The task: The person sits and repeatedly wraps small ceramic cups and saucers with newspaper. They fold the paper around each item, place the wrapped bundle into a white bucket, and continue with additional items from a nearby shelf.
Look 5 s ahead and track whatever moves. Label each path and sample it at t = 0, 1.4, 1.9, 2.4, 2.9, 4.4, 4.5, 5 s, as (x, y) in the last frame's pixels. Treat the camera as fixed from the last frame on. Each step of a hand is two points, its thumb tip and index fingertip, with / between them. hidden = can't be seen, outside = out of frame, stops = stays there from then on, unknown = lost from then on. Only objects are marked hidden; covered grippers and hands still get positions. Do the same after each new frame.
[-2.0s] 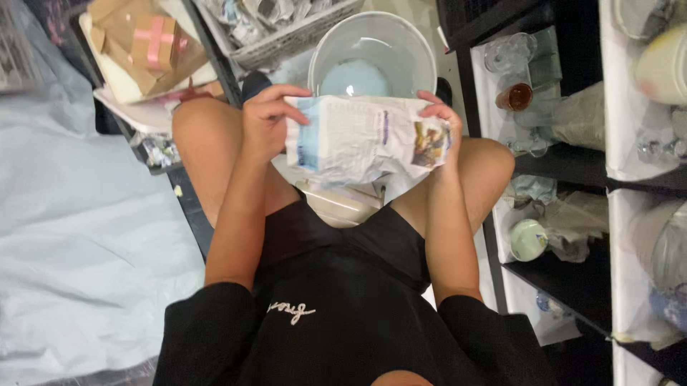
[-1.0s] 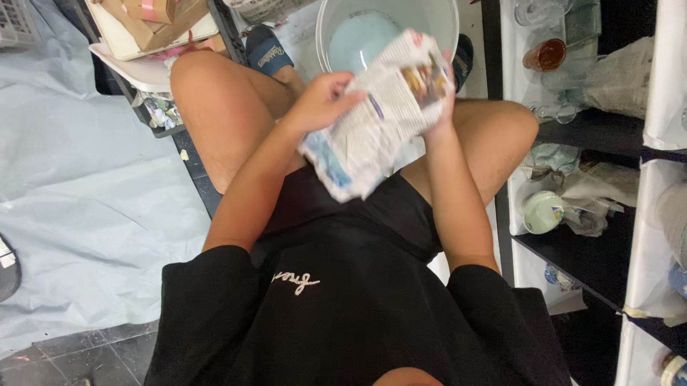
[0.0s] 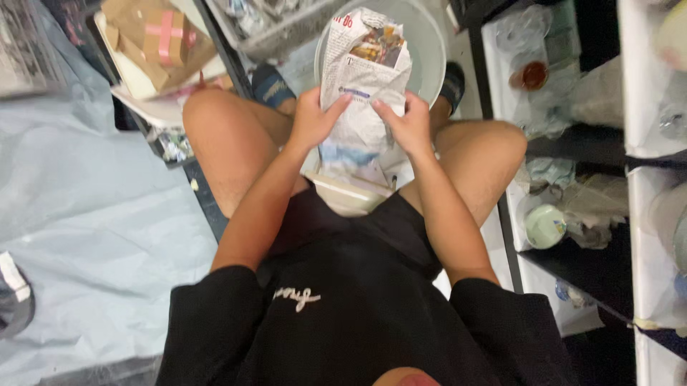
newspaper sheet with colour photos: (363, 91) (361, 121) (361, 114) (365, 119) (369, 103) (352, 108) (350, 107) (363, 103)
left hand: (346, 98)/(344, 93) (314, 100)/(324, 104) (339, 101)/(339, 91) (339, 104)/(338, 90) (341, 109)/(343, 92) (349, 108)/(342, 83) (348, 111)/(341, 89) (358, 125)/(356, 104)
right hand: (375, 105)/(380, 95) (397, 97)/(391, 79) (392, 98)/(396, 86) (385, 103)/(385, 99) (387, 103)/(389, 90) (407, 114)/(399, 79) (416, 100)/(413, 75) (368, 118)/(369, 109)

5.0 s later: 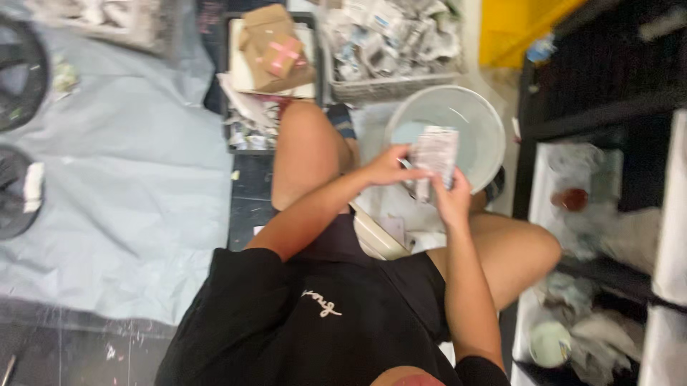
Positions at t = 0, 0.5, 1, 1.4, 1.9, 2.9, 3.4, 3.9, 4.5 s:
newspaper sheet with colour photos: (434, 159) (435, 158) (435, 180) (430, 179) (430, 175) (423, 181) (429, 176) (431, 171) (426, 165)
left hand: (424, 175)/(427, 158) (423, 167)/(428, 160) (415, 174)/(432, 168) (413, 170)/(428, 175) (421, 176)/(432, 155) (426, 171)/(423, 167) (424, 172)/(426, 167) (414, 167)/(436, 160) (409, 157)/(433, 149)
right hand: (432, 172)/(434, 166) (435, 172)/(440, 163) (435, 177)/(440, 170) (455, 169)/(443, 157) (436, 173)/(438, 165) (440, 167)/(444, 166) (446, 163)/(446, 165) (441, 170)/(443, 159) (435, 172)/(440, 156)

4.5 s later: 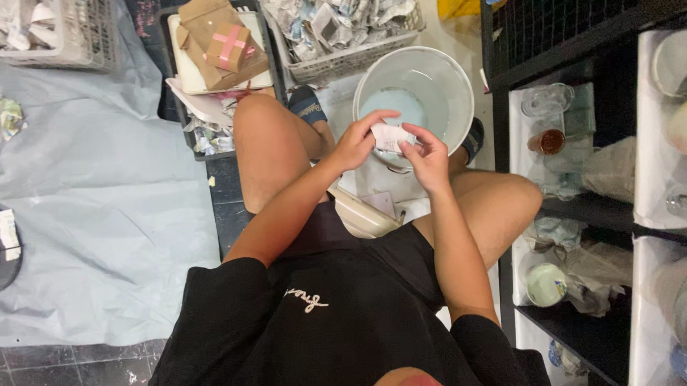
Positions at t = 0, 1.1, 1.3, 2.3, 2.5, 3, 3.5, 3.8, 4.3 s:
newspaper sheet with colour photos: (392, 138) (395, 130) (394, 131) (374, 139) (379, 147) (378, 150) (379, 145) (379, 148) (380, 154)
left hand: (373, 134)/(395, 121) (390, 140)/(386, 132) (387, 140)/(385, 139) (369, 146)/(377, 134) (368, 150)/(379, 141) (368, 148)/(380, 140) (379, 136)/(377, 135) (382, 145)/(382, 138) (387, 153)/(385, 146)
right hand: (403, 144)/(405, 126) (396, 144)/(396, 142) (397, 145)/(399, 145) (380, 144)/(379, 142) (385, 150)/(380, 141) (383, 157)/(381, 140) (376, 154)/(381, 142) (371, 156)/(372, 142) (366, 165)/(369, 148)

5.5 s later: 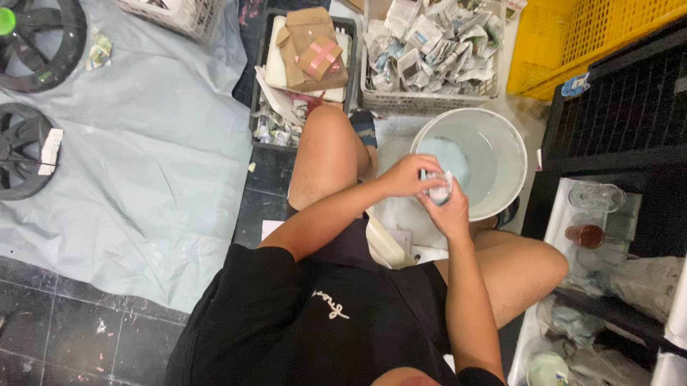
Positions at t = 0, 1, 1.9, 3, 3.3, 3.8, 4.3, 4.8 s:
newspaper sheet with colour photos: (438, 188) (468, 174) hidden hidden hidden hidden hidden hidden
newspaper sheet with blue print: (571, 322) (571, 322) (571, 322) (571, 322) (571, 322) (571, 322) (549, 302) (586, 352)
left hand: (443, 183)/(444, 176) (456, 180)/(466, 154) (458, 186)/(469, 176) (448, 246)/(457, 246) (447, 239)/(460, 240) (452, 244)/(466, 245) (450, 241)/(466, 241) (449, 241)/(461, 240)
right hand: (421, 193)/(438, 175) (480, 182)/(481, 174) (477, 107)/(503, 77) outside (526, 378)/(539, 379) (523, 301)/(560, 316) (523, 285)/(550, 301) (547, 326)/(585, 345)

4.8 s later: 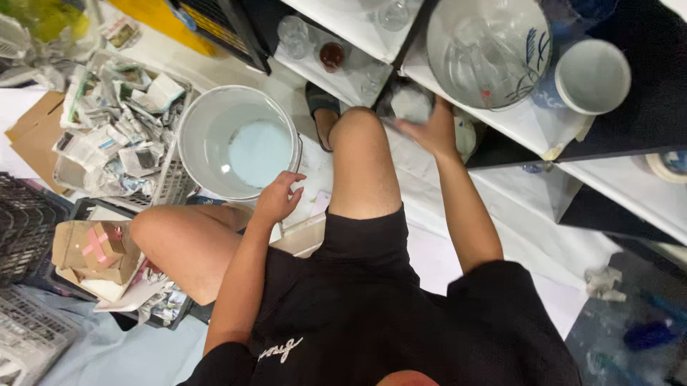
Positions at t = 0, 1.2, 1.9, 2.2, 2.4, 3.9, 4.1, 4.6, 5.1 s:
newspaper sheet with blue print: (410, 105) (208, 215) (201, 207) (208, 205) (215, 211) (259, 129) (258, 137) (214, 184) (209, 188)
white cup with colourful pattern: hidden hidden (235, 177) (240, 179) (243, 184) (228, 180) (225, 191) (219, 203) (210, 201)
left hand: (301, 191)/(303, 178) (245, 226)/(232, 219) (255, 238)/(244, 239) (262, 235)/(230, 219) (260, 234)/(234, 217) (253, 195)/(220, 161) (228, 218)/(229, 175) (244, 214)/(226, 180) (252, 203)/(202, 184)
right hand: (401, 121)/(433, 85) (253, 220)/(235, 183) (256, 154)/(233, 155) (256, 153)/(228, 156) (260, 157)/(235, 159) (296, 135)/(290, 137) (287, 143)/(285, 134) (277, 189)/(268, 182) (279, 213)/(261, 191)

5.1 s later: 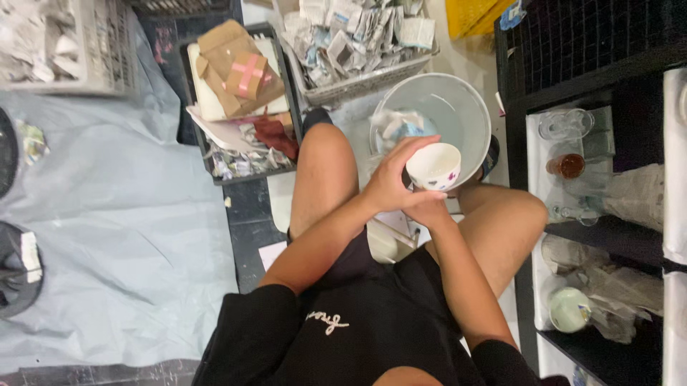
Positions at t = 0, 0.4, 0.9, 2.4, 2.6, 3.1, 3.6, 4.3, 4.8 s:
newspaper sheet with blue print: (399, 130) (402, 138) (481, 169) (505, 299) (520, 275) (466, 197) (428, 140) (446, 155) (445, 151)
white cup with colourful pattern: (434, 167) (434, 172) (482, 223) (564, 319) (573, 317) stops
left hand: (439, 197)/(433, 142) (437, 198)/(429, 136) (469, 243)/(495, 177) (488, 277)/(493, 259) (491, 243)/(496, 229) (440, 204)/(444, 195) (378, 136)/(402, 135) (396, 163)/(423, 148) (404, 156)/(416, 121)
right hand: (397, 197)/(407, 168) (401, 198)/(406, 168) (470, 241)/(496, 213) (530, 305)/(538, 306) (562, 334)/(574, 341) (479, 242)/(481, 212) (456, 156)/(453, 139) (482, 164)/(472, 150) (485, 161)/(478, 146)

